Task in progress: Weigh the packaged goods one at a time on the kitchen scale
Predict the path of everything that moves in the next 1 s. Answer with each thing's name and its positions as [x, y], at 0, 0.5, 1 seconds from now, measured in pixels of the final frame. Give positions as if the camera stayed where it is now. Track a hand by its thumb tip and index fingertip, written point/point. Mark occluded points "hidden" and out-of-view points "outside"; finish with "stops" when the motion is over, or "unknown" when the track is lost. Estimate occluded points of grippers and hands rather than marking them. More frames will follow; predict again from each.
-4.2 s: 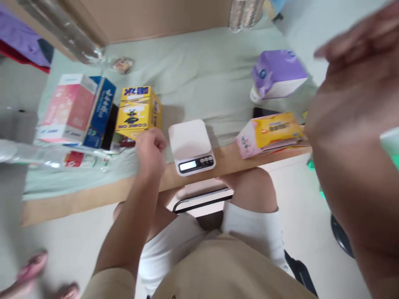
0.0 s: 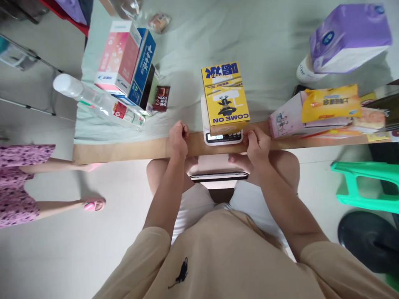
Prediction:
left hand: [178, 119]/[184, 134] [179, 118]/[185, 134] [181, 121]/[189, 124]

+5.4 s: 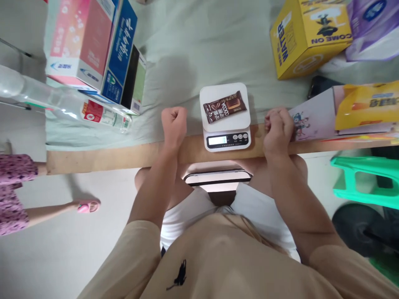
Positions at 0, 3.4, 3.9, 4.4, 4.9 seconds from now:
brown cocoa sachet: [225, 107] [326, 4] [327, 13] stops
pink toothpaste box: [80, 40] [80, 40] [80, 40] [80, 40] [81, 28]
right hand: [270, 113]/[261, 120] outside unknown

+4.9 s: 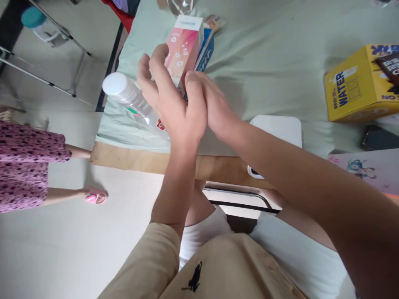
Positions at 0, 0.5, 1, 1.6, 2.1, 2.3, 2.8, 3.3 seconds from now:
pink toothpaste box: [183, 51] [216, 50] [264, 47] [287, 131] [285, 135] stops

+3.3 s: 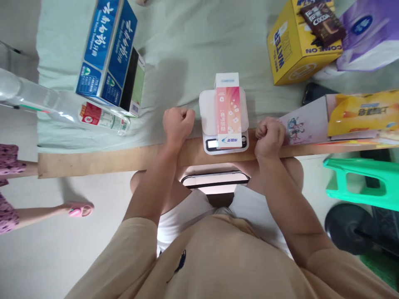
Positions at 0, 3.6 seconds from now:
left hand: [186, 114]/[180, 122] [113, 75]/[141, 121]
right hand: [267, 116]/[265, 136] [176, 133]/[193, 152]

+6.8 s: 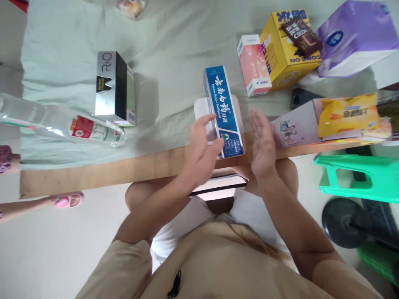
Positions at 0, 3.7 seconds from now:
left hand: [221, 136]/[217, 123] [187, 109]/[181, 131]
right hand: [266, 135]/[257, 113] [259, 124]/[255, 126]

